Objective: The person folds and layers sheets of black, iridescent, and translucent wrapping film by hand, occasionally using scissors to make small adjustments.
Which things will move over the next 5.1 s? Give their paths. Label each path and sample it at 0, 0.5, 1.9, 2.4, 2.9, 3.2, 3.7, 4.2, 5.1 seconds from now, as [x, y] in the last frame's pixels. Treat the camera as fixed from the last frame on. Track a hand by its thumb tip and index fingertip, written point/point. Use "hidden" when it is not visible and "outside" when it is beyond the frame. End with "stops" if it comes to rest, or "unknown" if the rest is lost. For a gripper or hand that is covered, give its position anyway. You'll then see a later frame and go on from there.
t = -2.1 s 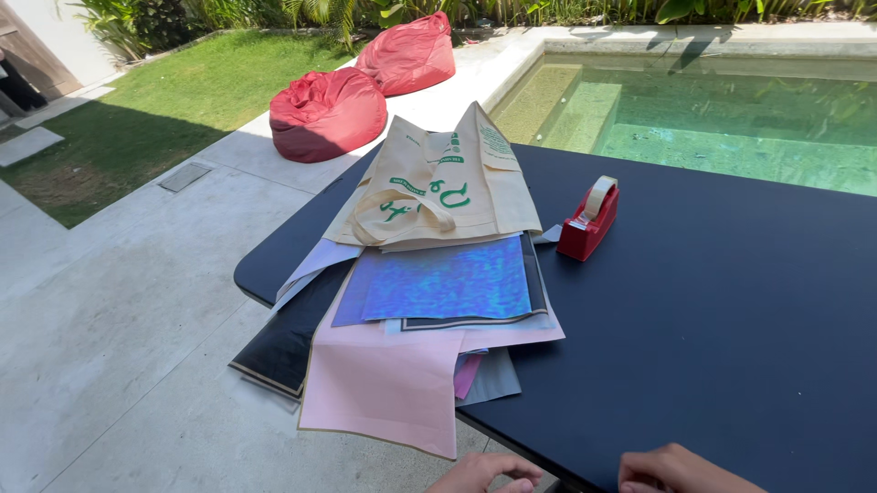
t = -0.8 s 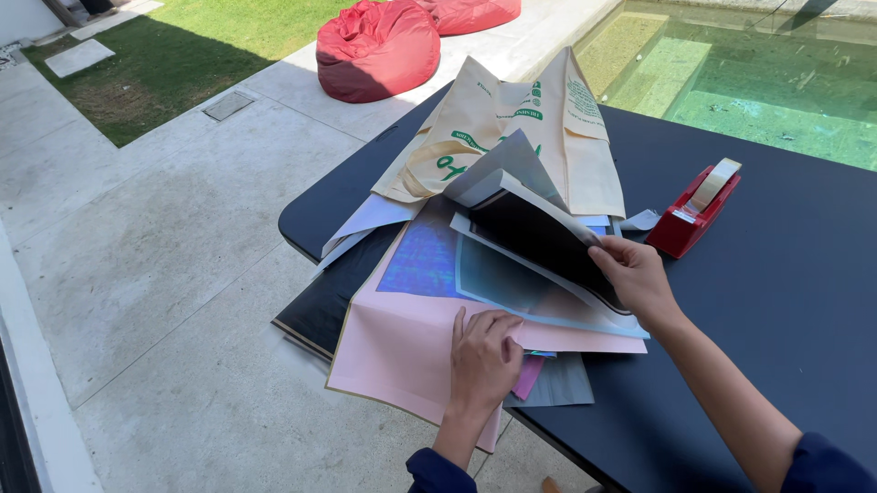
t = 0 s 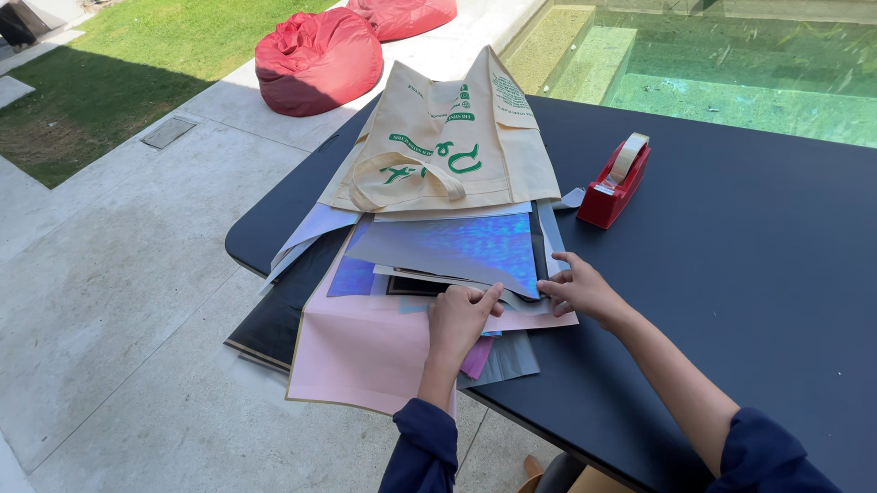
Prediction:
black wrapping film with gold and translucent border: [528, 281] [531, 272] outside outside outside outside outside outside [874, 350]
iridescent blue wrapping sheet: [452, 251] [418, 253] stops
left hand: [499, 287]/[497, 319] [506, 292]/[501, 265] [799, 453]/[817, 398] [702, 325]/[697, 291] [707, 326]/[720, 346] [770, 334]/[771, 335] [781, 371]/[745, 319] [777, 395]/[728, 336] [821, 378]/[792, 335]
right hand: [544, 283]/[556, 259] [565, 303]/[554, 266] outside outside outside/[847, 332] outside/[874, 315] outside [799, 388]/[782, 324] [814, 350]/[804, 320]

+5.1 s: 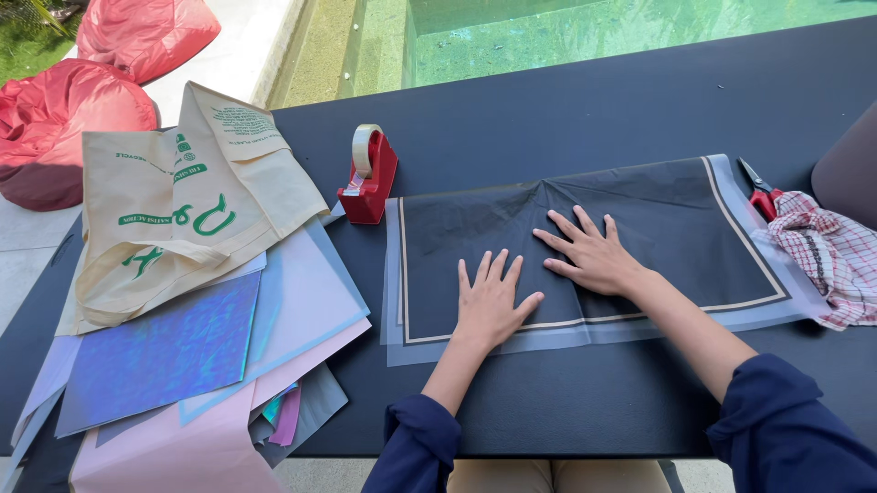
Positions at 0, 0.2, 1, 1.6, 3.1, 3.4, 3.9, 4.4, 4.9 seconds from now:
black wrapping film with gold and translucent border: [562, 253] [565, 253] [568, 239] [546, 242] [552, 247] [552, 241] [550, 251] [553, 250] [557, 257]
left hand: [540, 293]/[520, 261] [552, 321]/[554, 310] [582, 342]/[570, 302] [571, 348]/[552, 313] [534, 295]/[528, 263] [535, 280]/[520, 262] [524, 205]/[522, 183] [513, 205]/[503, 181] [468, 186]/[458, 190]
right hand: [544, 262]/[537, 238] [548, 247]/[536, 232] [572, 300]/[577, 303] [551, 320]/[543, 307] [548, 321]/[533, 279] [551, 279]/[539, 250] [541, 219]/[537, 210] [563, 190]/[563, 176] [587, 185]/[589, 180]

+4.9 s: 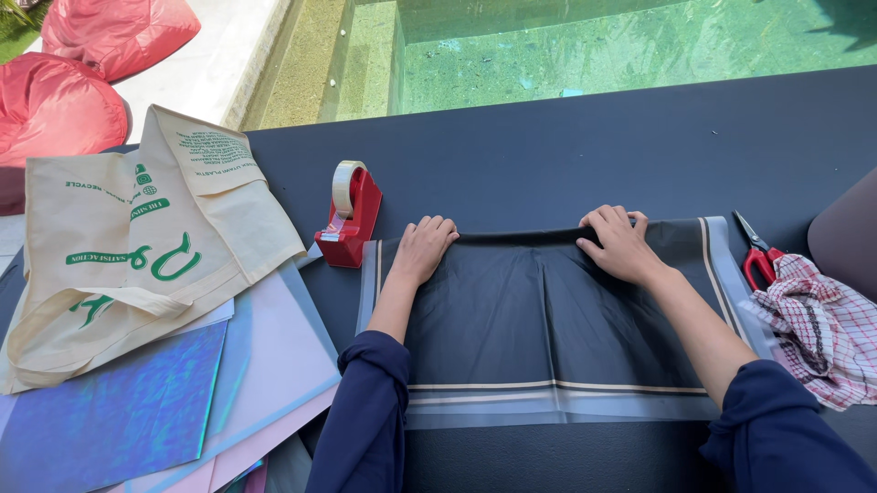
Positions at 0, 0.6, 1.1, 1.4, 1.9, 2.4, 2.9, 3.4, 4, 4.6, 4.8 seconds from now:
black wrapping film with gold and translucent border: [548, 315] [539, 317] [549, 303] [553, 301] [536, 289] [571, 247] [544, 258] [535, 274] [537, 263] [438, 149] [472, 206]
left hand: [457, 234]/[446, 237] [451, 240]/[439, 238] [491, 240]/[495, 228] [490, 235]/[485, 228] [500, 246]/[503, 234] [528, 254]/[526, 247] [495, 276]/[475, 251] [470, 291]/[463, 258] [550, 317]/[551, 293] [555, 230]/[530, 213] [486, 270]/[478, 269]
right hand: [581, 241]/[583, 234] [577, 231]/[580, 234] [572, 219]/[569, 218] [575, 217]/[570, 210] [585, 215]/[574, 213] [655, 227]/[647, 222] [617, 283]/[623, 264] [622, 262]/[653, 238] [603, 270]/[622, 244] [561, 230]/[536, 221] [524, 279]/[494, 271]

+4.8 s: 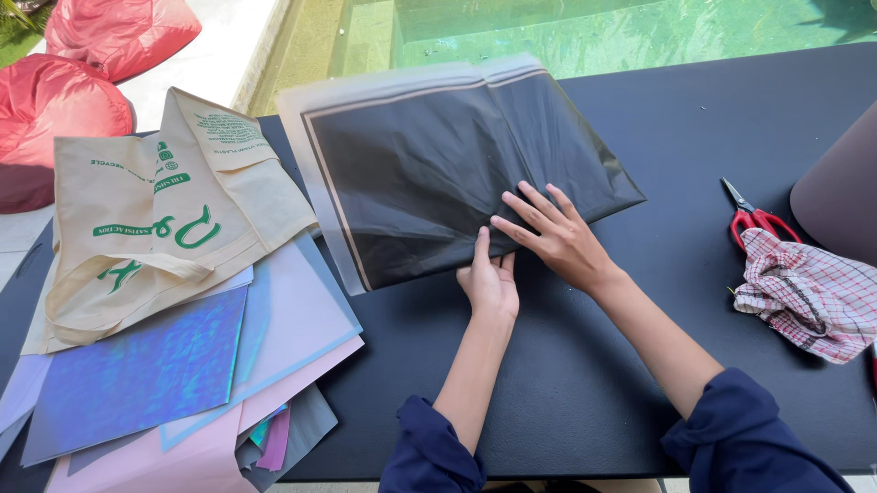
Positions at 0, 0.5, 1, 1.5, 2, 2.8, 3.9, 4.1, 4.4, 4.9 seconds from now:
black wrapping film with gold and translucent border: [473, 164] [496, 205] [533, 225] [531, 225] [526, 225] [509, 218] [519, 210] [511, 204] [536, 202] [551, 197]
left hand: [487, 226]/[478, 228] [474, 264]/[467, 271] [436, 282]/[424, 287] [415, 294]/[361, 278] [407, 298]/[370, 286] [399, 305]/[368, 297] [425, 298]/[393, 284] [409, 274]/[367, 268] [468, 255]/[461, 248] [410, 280]/[403, 274]
right hand: [520, 227]/[493, 221] [660, 192]/[627, 183] [583, 251]/[587, 243] [565, 245]/[562, 225] [549, 239]/[551, 222] [503, 258]/[506, 241] [535, 273]/[511, 269] [551, 268]/[518, 264] [473, 274]/[473, 225] [613, 250]/[624, 240]

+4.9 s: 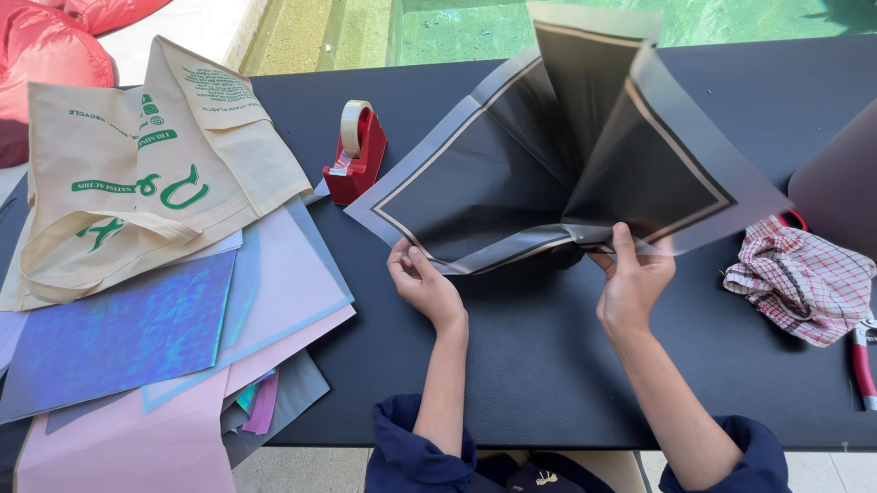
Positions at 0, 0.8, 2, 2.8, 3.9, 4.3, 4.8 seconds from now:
black wrapping film with gold and translucent border: [562, 171] [593, 210] [591, 203] [564, 198] [548, 192] [546, 184] [540, 180]
left hand: [412, 252]/[404, 245] [575, 241]/[568, 215] [487, 258]/[467, 235] [450, 247]/[430, 210] [571, 273]/[557, 239] [571, 270]/[556, 234] [565, 261]/[554, 226]
right hand: [622, 228]/[633, 219] [683, 313]/[689, 307] [571, 172]/[560, 152] [574, 195]/[581, 176] [585, 253]/[564, 237] [573, 252]/[561, 234] [563, 246]/[556, 225]

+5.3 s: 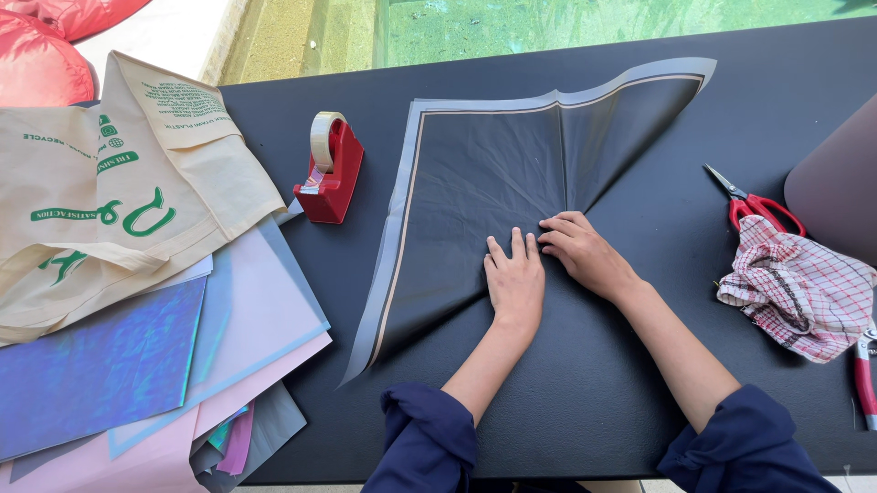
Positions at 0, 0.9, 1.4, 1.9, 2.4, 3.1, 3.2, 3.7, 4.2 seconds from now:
black wrapping film with gold and translucent border: [500, 189] [505, 205] [512, 178] [523, 166] [539, 187] [538, 210] [537, 211] [532, 210] [523, 206]
left hand: [528, 263]/[529, 236] [462, 248]/[472, 239] [413, 222]/[414, 235] [430, 229]/[418, 247] [426, 243]/[406, 259] [403, 246]/[387, 251] [403, 246]/[386, 251] [391, 246]/[376, 248] [381, 245]/[368, 244]
right hand: [544, 247]/[541, 241] [600, 211]/[597, 216] [610, 196]/[614, 197] [609, 196]/[606, 173] [611, 198]/[611, 200] [616, 201]/[633, 178] [615, 198]/[624, 165] [613, 206]/[608, 176] [604, 203]/[598, 187]

